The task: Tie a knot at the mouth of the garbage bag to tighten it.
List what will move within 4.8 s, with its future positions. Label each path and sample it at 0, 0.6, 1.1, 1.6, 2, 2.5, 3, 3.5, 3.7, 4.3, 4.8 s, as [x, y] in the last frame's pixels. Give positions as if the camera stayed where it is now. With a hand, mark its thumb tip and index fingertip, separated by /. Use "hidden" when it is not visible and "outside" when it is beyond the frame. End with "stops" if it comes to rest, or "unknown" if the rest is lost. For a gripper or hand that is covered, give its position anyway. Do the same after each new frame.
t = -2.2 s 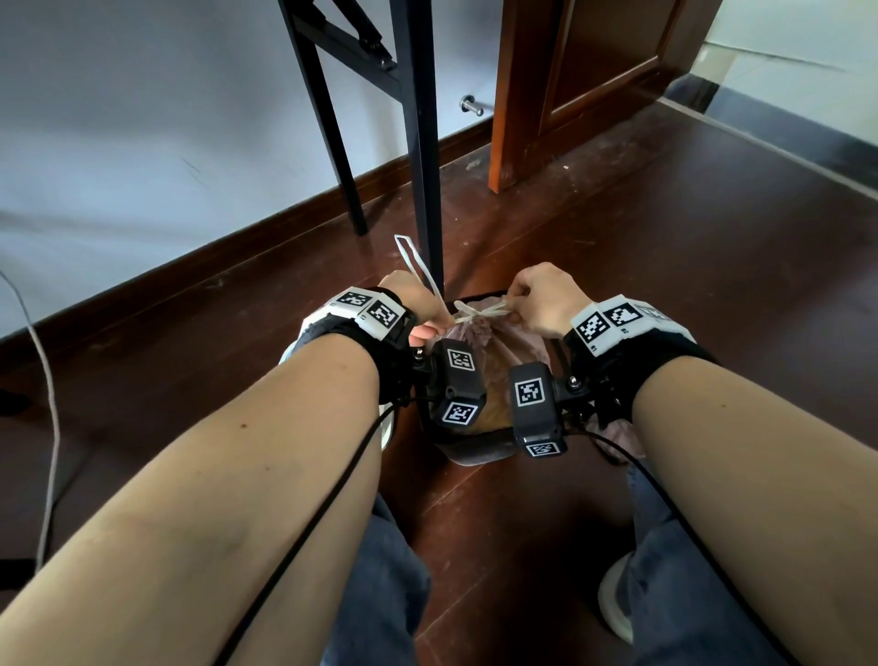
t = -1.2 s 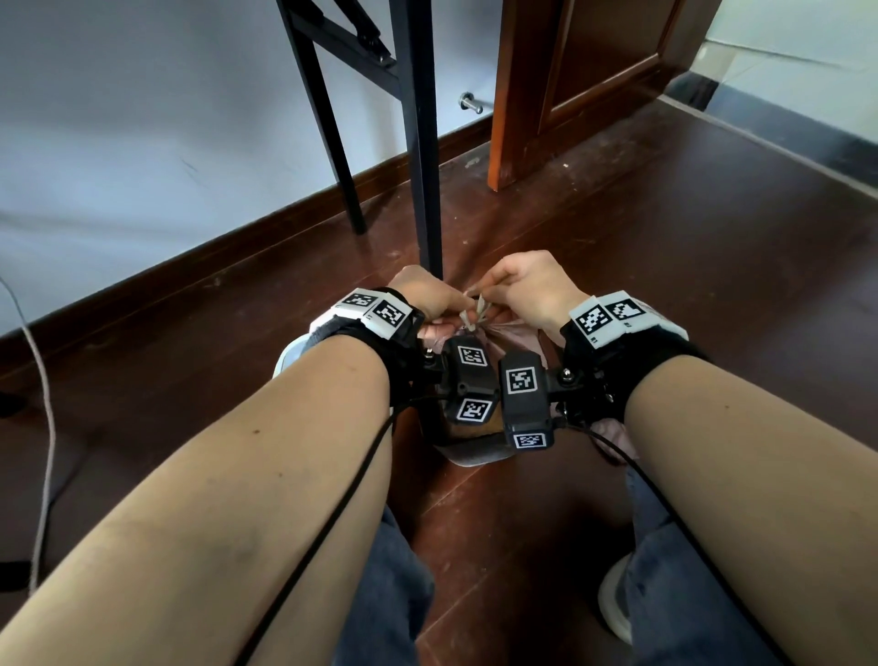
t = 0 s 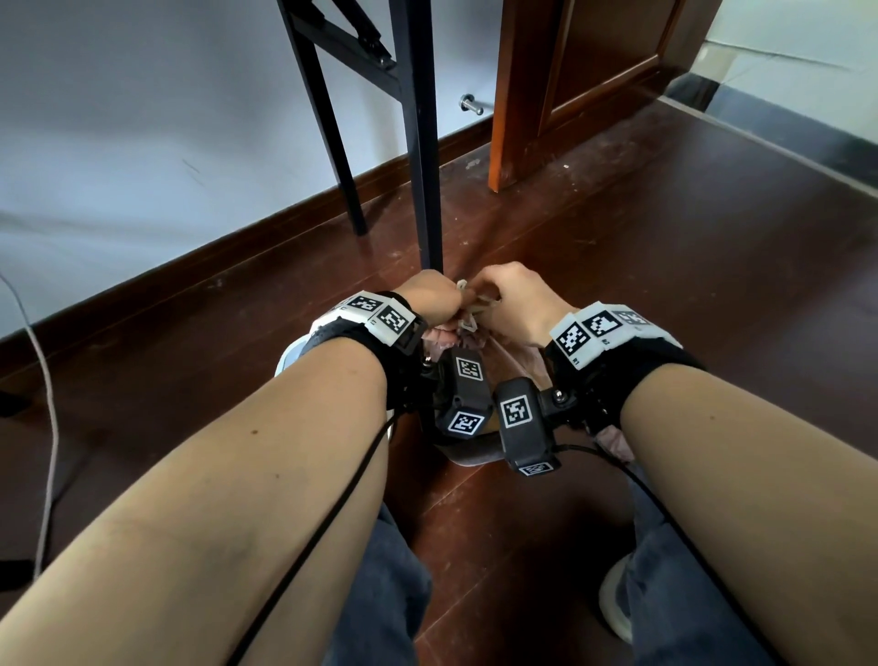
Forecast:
white tie string: [468, 310] [466, 318] [476, 328] [473, 329] [479, 328] [472, 314] [478, 312] [476, 316] stops
left hand: [479, 294]/[473, 313] [463, 300]/[466, 311] [472, 330]/[477, 318] [474, 317]/[473, 300] [467, 314]/[471, 312] [481, 303]/[474, 299] [478, 302]/[478, 299] [464, 314]/[469, 311] [458, 314]/[463, 310] [441, 333]/[439, 307] [456, 357]/[446, 312]
right hand: [474, 307]/[463, 301] [472, 300]/[482, 312] [473, 309]/[478, 323] [480, 314]/[471, 310] [473, 319]/[467, 312] [482, 313]/[473, 311] [484, 305]/[484, 305] [512, 303]/[511, 305] [513, 304]/[509, 307] [478, 361]/[504, 294] [506, 320]/[502, 326]

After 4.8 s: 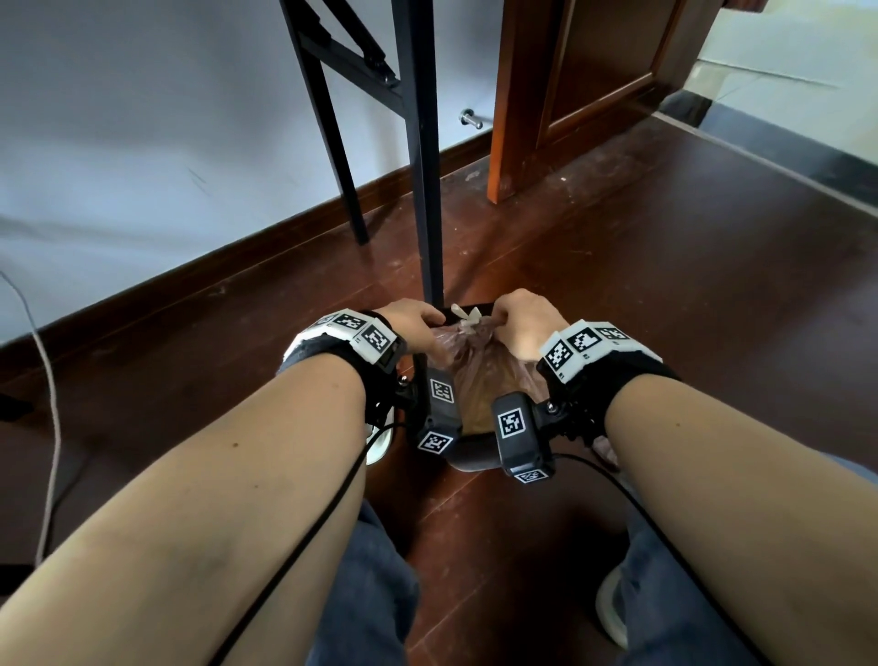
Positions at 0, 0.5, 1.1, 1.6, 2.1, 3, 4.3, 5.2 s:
filled pink garbage bag: [486, 379] [487, 358] [502, 305] [538, 211] [559, 143] [519, 231] [490, 249] [496, 252]
white tie string: [468, 319] [473, 275] [498, 163] [541, 10] [543, 2] [545, 146] [486, 185] [480, 180]
left hand: [454, 362]/[444, 318] [453, 359]/[436, 303] [501, 329]/[469, 295] [556, 199]/[508, 230] [566, 162]/[547, 177] [489, 205]/[488, 193] [471, 240]/[475, 237] [428, 321]/[430, 300]
right hand: [502, 327]/[499, 333] [502, 292]/[505, 295] [542, 192]/[550, 202] [631, 2]/[621, 12] outside [548, 163]/[549, 164] [535, 224]/[515, 217] [504, 301]/[477, 303]

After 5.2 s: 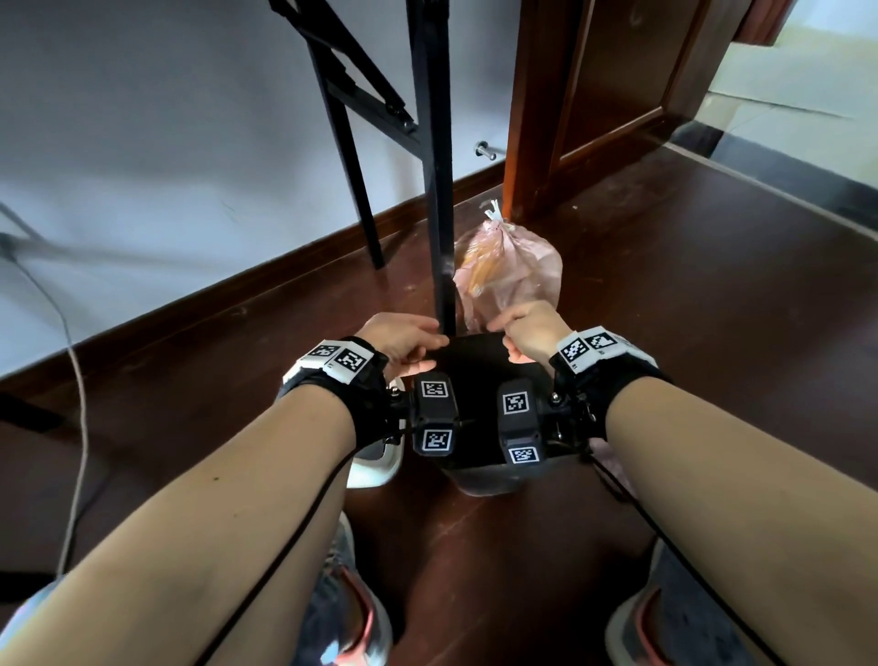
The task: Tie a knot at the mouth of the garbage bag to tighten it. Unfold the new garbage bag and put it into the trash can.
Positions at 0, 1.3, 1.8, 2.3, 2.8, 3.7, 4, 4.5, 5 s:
roll of pink garbage bags: [604, 456] [604, 456] [604, 456] [601, 438] [596, 458] [610, 421] [610, 356] [541, 319] [513, 346]
left hand: [442, 352]/[445, 331] [658, 482]/[669, 484] [598, 460]/[586, 439] [576, 460]/[578, 454] [571, 458]/[573, 460] [591, 444]/[599, 451] [587, 393]/[567, 408] [481, 308]/[490, 316] [457, 296]/[470, 296]
right hand: [516, 333]/[490, 334] [685, 488]/[688, 482] [652, 459]/[650, 436] [608, 460]/[610, 423] [621, 470]/[614, 433] [604, 443]/[614, 432] [596, 380]/[598, 368] [523, 295]/[517, 317] [478, 330]/[486, 330]

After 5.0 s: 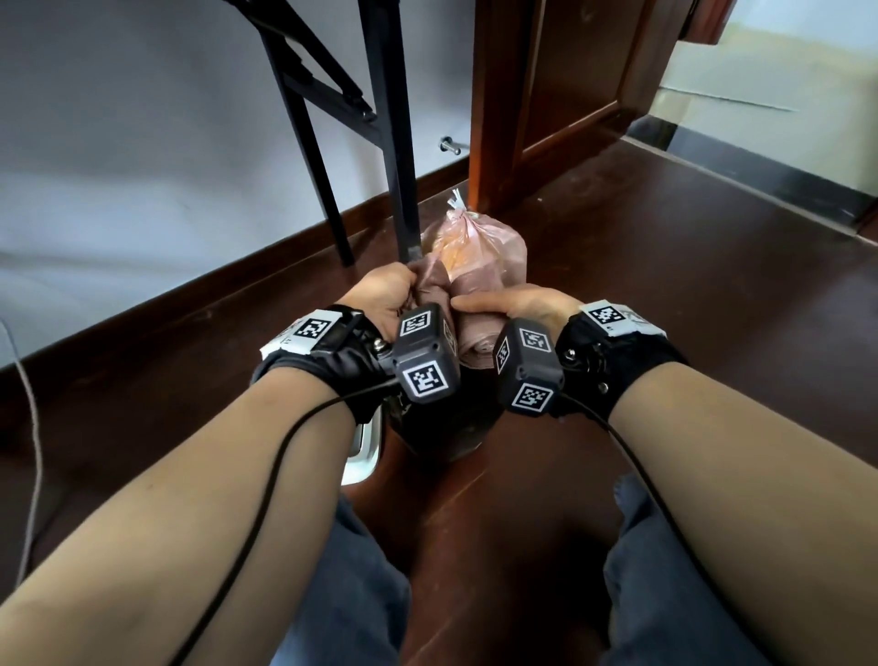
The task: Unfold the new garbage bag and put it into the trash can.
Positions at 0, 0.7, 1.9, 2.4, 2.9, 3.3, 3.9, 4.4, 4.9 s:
roll of pink garbage bags: [479, 327] [502, 305] [501, 317] [512, 305] [518, 303] [502, 304] [498, 314] [513, 308] [510, 308]
left hand: [420, 278]/[432, 276] [435, 295]/[405, 257] [473, 278]/[470, 274] [434, 296]/[404, 242] [418, 287]/[417, 235] [458, 321]/[482, 272] [459, 306]/[464, 314] [436, 303]/[435, 291] [489, 356]/[481, 287]
right hand: [441, 308]/[451, 311] [479, 296]/[483, 302] [467, 307]/[473, 311] [488, 307]/[489, 300] [491, 299]/[492, 293] [476, 293]/[462, 297] [470, 285]/[471, 295] [481, 297]/[491, 292] [483, 290]/[486, 279]

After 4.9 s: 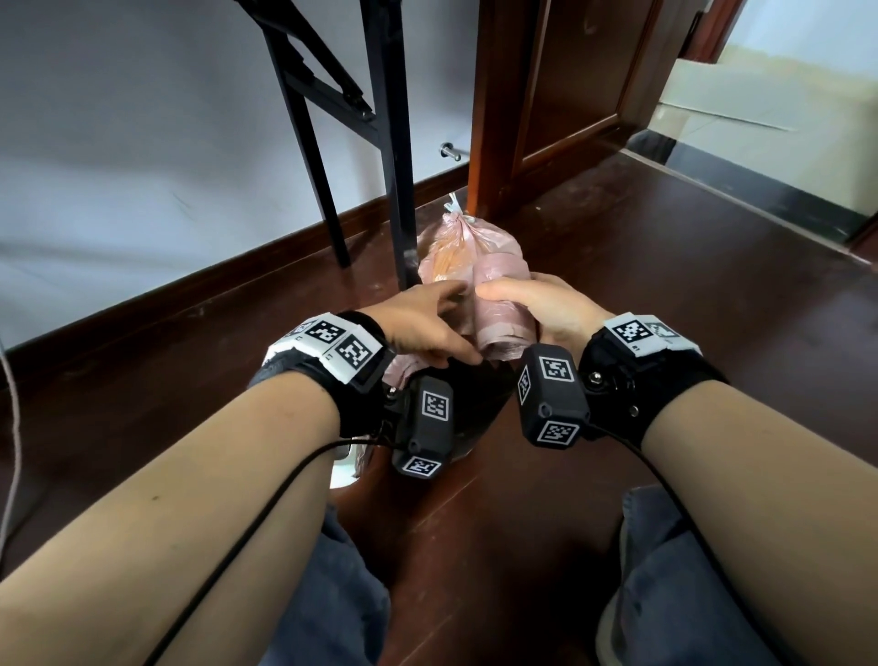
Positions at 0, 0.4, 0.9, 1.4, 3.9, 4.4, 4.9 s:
roll of pink garbage bags: [503, 310] [502, 321] [525, 307] [580, 343] hidden [556, 462] [556, 462]
empty pink garbage bag: hidden [383, 440] [407, 411] [481, 387] [542, 418] [497, 368] [440, 363]
left hand: [481, 359]/[476, 290] [473, 327]/[471, 326] [447, 319]/[458, 310] [501, 354]/[507, 350] [538, 437]/[551, 427] [493, 360]/[493, 357] [436, 312]/[444, 295]
right hand: [477, 292]/[481, 282] [467, 307]/[477, 313] [504, 306]/[507, 302] [548, 341]/[563, 338] [566, 429]/[560, 423] [518, 375]/[505, 371] [430, 326]/[447, 322]

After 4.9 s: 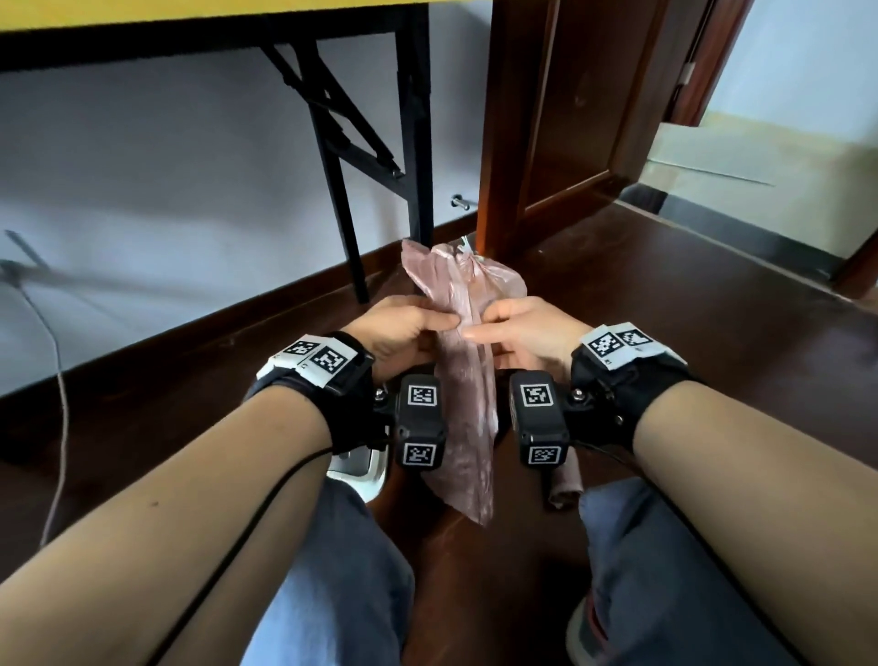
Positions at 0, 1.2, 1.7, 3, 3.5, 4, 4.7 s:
empty pink garbage bag: [462, 368] [458, 341] [459, 356] [454, 339] [457, 336] [459, 351] [443, 330]
left hand: [459, 326]/[465, 314] [408, 283]/[409, 294] [445, 300]/[454, 305] [446, 324]/[442, 316] [389, 344]/[397, 349] [445, 335]/[435, 337] [431, 346]/[447, 309]
right hand: [455, 336]/[469, 333] [459, 307]/[460, 298] [435, 313]/[433, 313] [451, 299]/[452, 299] [481, 268]/[478, 269] [468, 282]/[460, 279] [448, 307]/[459, 323]

